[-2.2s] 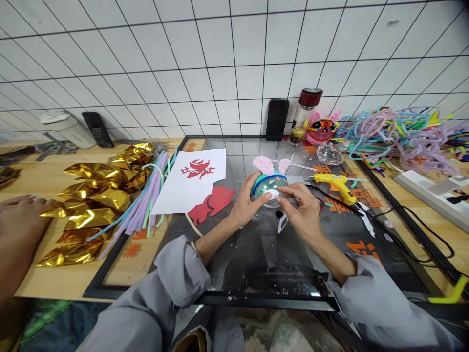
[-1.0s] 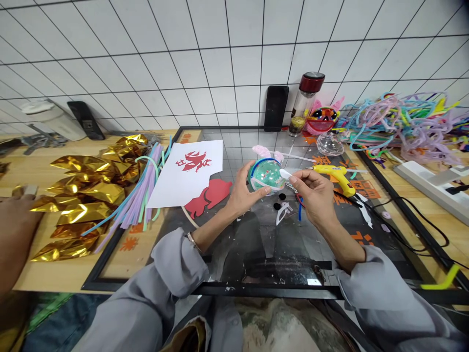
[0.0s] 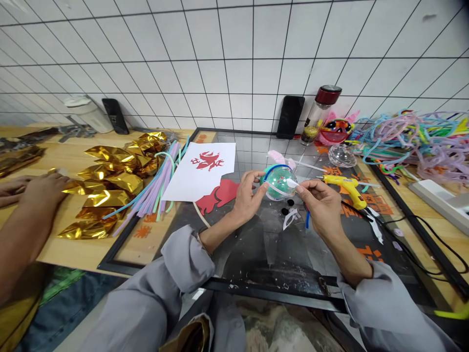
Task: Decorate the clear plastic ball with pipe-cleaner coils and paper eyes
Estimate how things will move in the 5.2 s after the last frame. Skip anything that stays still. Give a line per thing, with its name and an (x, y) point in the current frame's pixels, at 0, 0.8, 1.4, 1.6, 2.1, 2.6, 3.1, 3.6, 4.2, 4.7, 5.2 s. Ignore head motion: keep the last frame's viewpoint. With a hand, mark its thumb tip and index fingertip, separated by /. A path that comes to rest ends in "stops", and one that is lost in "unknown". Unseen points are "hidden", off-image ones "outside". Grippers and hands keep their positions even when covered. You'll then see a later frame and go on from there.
small white paper eye piece: (292, 183) (280, 191) (274, 196) (274, 197) (274, 197) (276, 196) (275, 196) (280, 195) (262, 224) (257, 209) (261, 207)
white paper sheet with red design: (201, 170) (199, 170) (200, 170) (206, 173) (236, 156) (230, 168) (226, 169) (220, 150) (239, 204) (245, 198) (236, 199)
red paper cutout: (218, 197) (218, 197) (218, 197) (218, 197) (218, 197) (218, 197) (218, 197) (218, 197) (208, 260) (222, 261) (222, 261)
left hand: (267, 185)/(265, 176) (230, 173)/(229, 173) (225, 162)/(224, 162) (232, 167)/(231, 163) (228, 164)/(231, 161) (246, 177)/(245, 185) (231, 180)/(225, 176) (197, 184)/(188, 178) (249, 241)/(266, 238) (256, 235)/(257, 226) (252, 206)/(245, 196)
right hand: (295, 188)/(299, 189) (287, 194)/(288, 198) (283, 199)/(283, 203) (282, 201)/(281, 203) (282, 200)/(282, 202) (284, 199)/(283, 200) (283, 200)/(282, 201) (286, 199)/(288, 201) (269, 225)/(271, 225) (262, 210)/(265, 209) (268, 210)/(273, 211)

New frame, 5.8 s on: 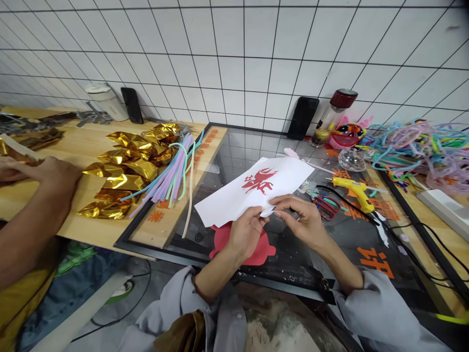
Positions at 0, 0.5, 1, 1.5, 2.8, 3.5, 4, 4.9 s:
small white paper eye piece: (267, 209) (264, 202) (265, 197) (259, 205) (258, 201) (259, 201) (262, 200) (263, 200)
left hand: (262, 207)/(261, 192) (275, 210)/(261, 187) (270, 203)/(267, 196) (264, 202)/(261, 197) (252, 196)/(261, 191) (264, 200)/(260, 195) (266, 202)/(262, 195) (256, 197)/(259, 195)
right hand: (277, 212)/(275, 215) (275, 200)/(274, 204) (278, 197)/(274, 199) (273, 211)/(264, 211) (273, 209)/(271, 211) (270, 205)/(271, 209) (269, 200)/(271, 205) (270, 198)/(279, 206)

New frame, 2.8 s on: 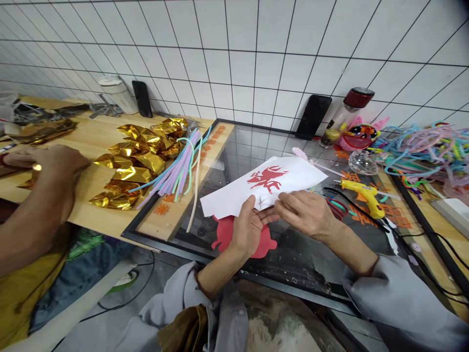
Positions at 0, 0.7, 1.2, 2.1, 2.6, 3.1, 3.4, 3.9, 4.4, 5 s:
small white paper eye piece: (264, 200) (265, 201) (268, 200) stops
left hand: (258, 196)/(267, 191) (270, 200)/(266, 195) (272, 202)/(268, 194) (263, 197)/(265, 194) (269, 203)/(267, 195) stops
right hand: (279, 210)/(277, 211) (276, 205)/(277, 209) (275, 200)/(277, 206) (277, 198)/(285, 207) (275, 200)/(286, 206) (283, 191)/(286, 204) (283, 190)/(284, 205) (279, 199)/(283, 208) stops

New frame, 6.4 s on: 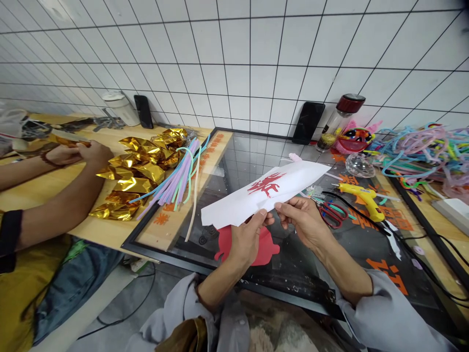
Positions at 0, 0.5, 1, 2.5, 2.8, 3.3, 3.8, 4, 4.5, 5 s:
small white paper eye piece: (267, 204) (260, 196) (255, 195) (245, 196) (242, 197) (247, 198) (246, 198) (245, 198) (245, 199) (244, 202)
white paper sheet with red design: (262, 192) (261, 184) (260, 182) (253, 184) (251, 185) (253, 184) (255, 184) (254, 184) (255, 184) (257, 186)
red-handled scissors: (332, 214) (332, 214) (332, 214) (354, 213) (304, 237) (269, 221) (271, 218) (269, 217) (274, 217) (276, 216)
left hand: (269, 208)/(261, 197) (270, 203)/(268, 203) (263, 200)/(264, 202) (251, 197)/(250, 197) (249, 197)/(249, 197) (253, 199)/(254, 200) (253, 199)/(254, 199) (254, 198)/(254, 198) (252, 199)/(253, 199) (251, 203)/(251, 201)
right hand: (273, 204)/(279, 214) (265, 194)/(272, 204) (261, 196)/(268, 204) (349, 214)/(347, 195) (293, 241)/(286, 228) (260, 226)/(259, 219) (265, 227)/(257, 214) (263, 225)/(256, 214) (267, 225)/(259, 216) (270, 225)/(261, 221)

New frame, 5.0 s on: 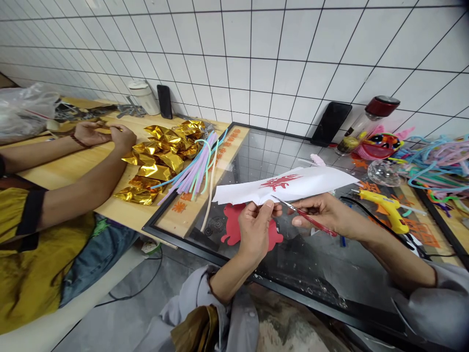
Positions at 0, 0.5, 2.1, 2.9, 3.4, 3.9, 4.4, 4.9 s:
small white paper eye piece: (265, 199) (263, 201) (273, 218) (279, 223) stops
white paper sheet with red design: (280, 185) (276, 187) (292, 231) (296, 229) (295, 222) stops
red-handled scissors: (306, 216) (305, 213) (336, 246) (324, 248) (318, 245) (315, 247) (316, 245) (318, 245)
left hand: (273, 201)/(272, 199) (271, 202)/(270, 202) (281, 226)/(275, 225) (286, 230)/(282, 230) (283, 229)/(281, 228) (282, 230)/(280, 229) (286, 233)/(284, 231) (285, 235)/(283, 234)
right hand: (292, 225)/(279, 220) (294, 227)/(291, 227) (322, 264)/(303, 255) (310, 258)/(302, 262) (304, 256)/(294, 254) (302, 258)/(296, 260) (301, 258)/(298, 258) (304, 261)/(299, 255)

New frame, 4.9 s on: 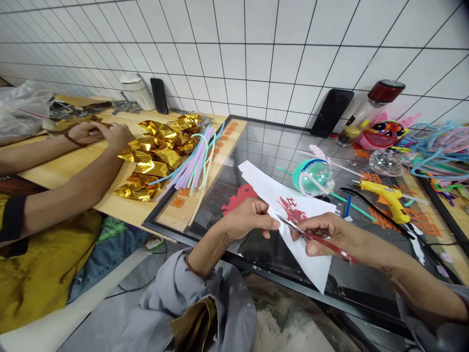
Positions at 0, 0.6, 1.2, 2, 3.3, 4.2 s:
clear plastic ball with green coils and pink ears: (315, 179) (315, 179) (315, 179) (315, 179) (315, 179) (327, 168)
small white paper eye piece: (276, 217) (279, 225) (279, 226) (266, 203) (291, 164) (301, 164)
red-handled scissors: (315, 237) (314, 229) (315, 225) (343, 226) (356, 190) (348, 183)
left hand: (283, 228)/(280, 227) (285, 231)/(281, 229) (285, 231)/(277, 230) (272, 208)/(264, 214) (296, 163)/(290, 166) (306, 165)/(298, 168)
right hand: (301, 253)/(297, 247) (304, 249)/(297, 243) (302, 244)/(309, 240) (335, 230)/(320, 229) (340, 187)/(346, 181) (339, 178)/(346, 167)

